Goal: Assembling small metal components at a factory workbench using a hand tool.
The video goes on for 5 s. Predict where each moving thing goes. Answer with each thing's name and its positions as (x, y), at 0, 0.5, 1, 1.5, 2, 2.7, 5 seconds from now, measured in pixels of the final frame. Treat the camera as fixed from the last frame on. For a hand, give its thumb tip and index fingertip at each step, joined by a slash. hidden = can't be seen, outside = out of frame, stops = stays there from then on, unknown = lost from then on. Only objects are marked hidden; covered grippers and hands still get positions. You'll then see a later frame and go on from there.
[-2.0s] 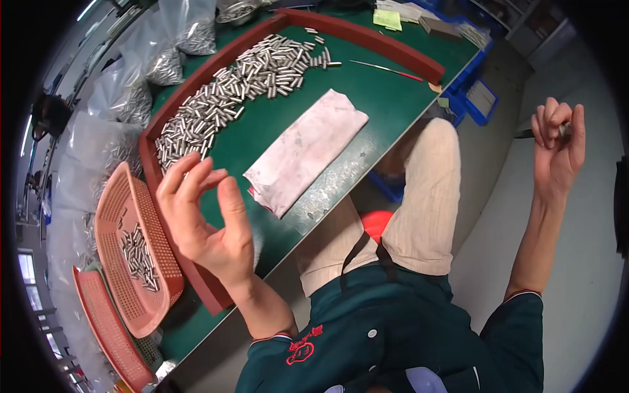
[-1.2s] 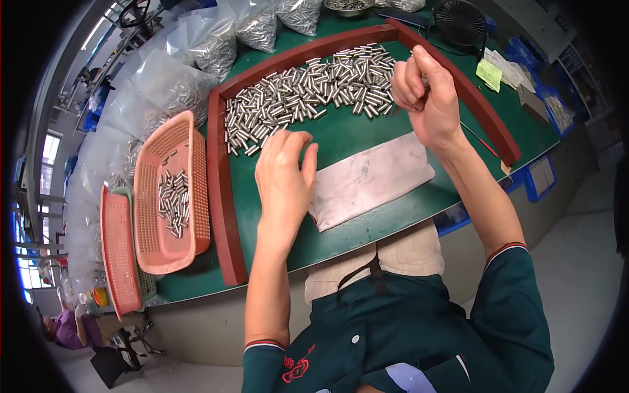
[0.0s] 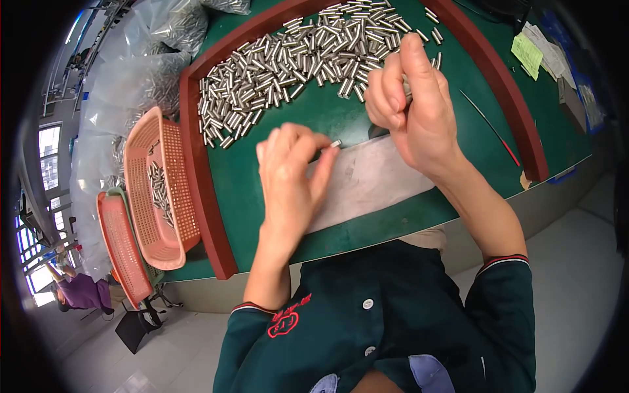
pointed metal hand tool: (378, 130) (362, 155) (360, 156) (357, 156) (355, 156) hidden hidden
small steel tube: (333, 145) (350, 168) (353, 168) (353, 168) hidden hidden (348, 174)
left hand: (328, 153)/(323, 148) (347, 174)/(343, 171) stops
right hand: (414, 39)/(402, 105) (374, 82)/(392, 142) (385, 83)/(397, 146) (382, 85)/(397, 147) (378, 86)/(397, 145) (362, 109)/(387, 159) unknown

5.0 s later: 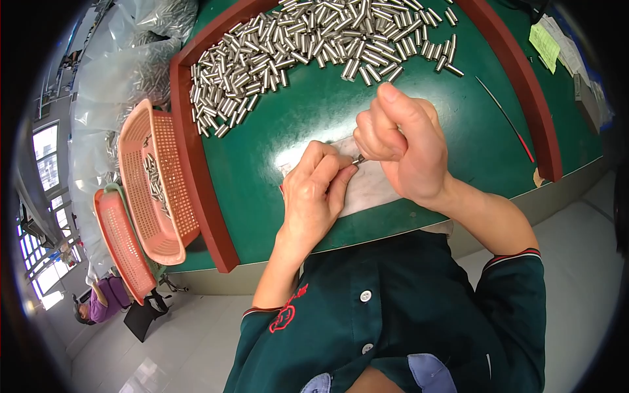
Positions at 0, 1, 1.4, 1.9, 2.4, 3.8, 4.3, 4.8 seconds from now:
pointed metal hand tool: hidden (351, 159) (363, 151) (380, 144) (388, 142) hidden (366, 152) hidden
left hand: (346, 168)/(345, 164) (351, 171)/(347, 167) (347, 163)/(342, 163) (265, 94)/(275, 110) (312, 88)/(307, 82) (353, 163)/(349, 160) stops

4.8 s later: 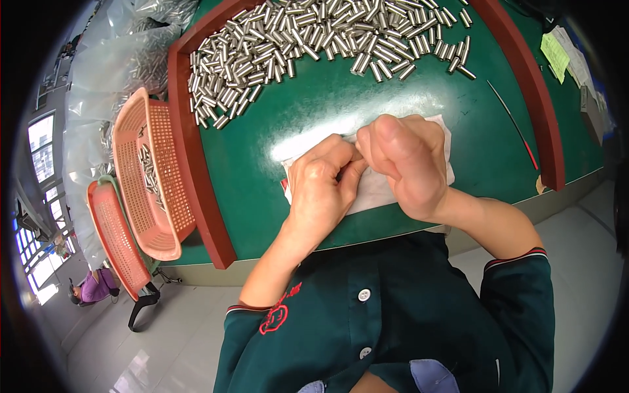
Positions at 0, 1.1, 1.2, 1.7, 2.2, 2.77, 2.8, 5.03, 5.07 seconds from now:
pointed metal hand tool: hidden hidden (392, 153) (386, 157) (382, 156) (372, 157) (372, 159) (392, 150) (393, 150)
small steel tube: hidden (325, 93) (355, 139) (361, 158) (364, 159) (362, 160) (362, 160) hidden hidden
left hand: (360, 161)/(355, 162) (314, 102)/(309, 97) (338, 143)/(333, 136) (352, 168)/(348, 165) (355, 168)/(350, 164) (357, 168)/(351, 164) (357, 168)/(352, 164) (352, 148)/(343, 143) (356, 158)/(347, 152)
right hand: (389, 120)/(374, 171) (395, 80)/(416, 140) (400, 76)/(419, 136) (411, 81)/(426, 145) (406, 82)/(422, 146) (398, 104)/(413, 164) (396, 111)/(398, 167) (413, 71)/(426, 128) (415, 71)/(428, 130)

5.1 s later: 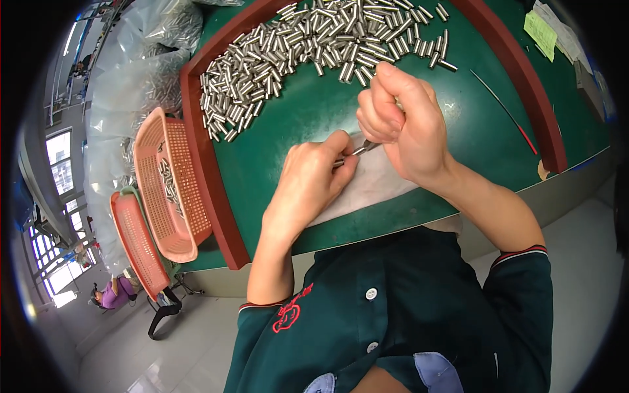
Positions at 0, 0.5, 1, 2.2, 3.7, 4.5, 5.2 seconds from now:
pointed metal hand tool: (370, 144) (366, 144) (363, 143) (379, 130) (378, 135) (366, 137) (375, 134)
small steel tube: (358, 151) (357, 153) (359, 155) (339, 150) hidden hidden hidden
left hand: (350, 159)/(341, 155) (350, 161)/(344, 158) (351, 163)/(346, 159) (332, 162)/(329, 159) (362, 157)/(355, 150) (364, 156)/(357, 151) (362, 151)/(358, 147)
right hand: (380, 69)/(401, 122) (373, 74)/(399, 126) (377, 73)/(402, 130) (419, 52)/(429, 110) (400, 62)/(418, 117) (388, 68)/(410, 126) (375, 89)/(383, 138)

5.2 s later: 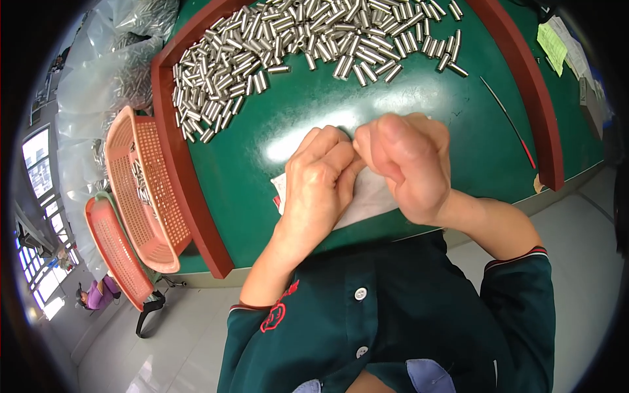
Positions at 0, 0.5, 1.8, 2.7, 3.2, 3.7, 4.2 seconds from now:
pointed metal hand tool: (385, 155) (392, 153) hidden (373, 156) (371, 155) hidden hidden
small steel tube: (279, 70) (279, 70) (363, 158) (362, 159) (363, 158) hidden hidden
left hand: (359, 159)/(355, 156) (249, 95)/(265, 94) (356, 165)/(347, 159) (358, 167)/(348, 165) (358, 168)/(348, 166) (359, 164)/(350, 164) (296, 146)/(297, 130)
right hand: (393, 105)/(393, 159) (450, 73)/(453, 142) unknown

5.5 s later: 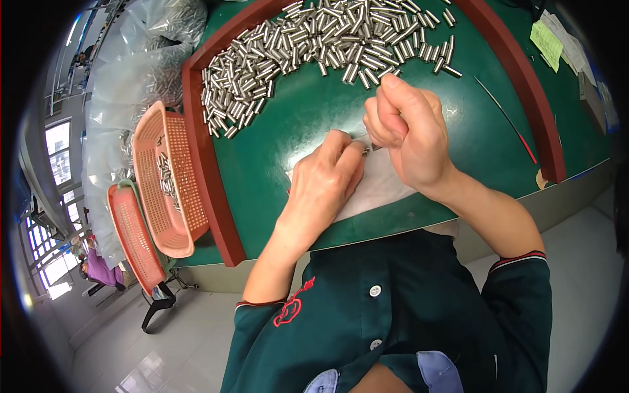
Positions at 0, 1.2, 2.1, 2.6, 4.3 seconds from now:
pointed metal hand tool: (375, 146) (369, 141) (360, 136) hidden (365, 150)
right hand: (386, 78)/(405, 132) (390, 72)/(411, 126) (392, 71)/(412, 132) (374, 105)/(395, 153) (395, 82)/(411, 142)

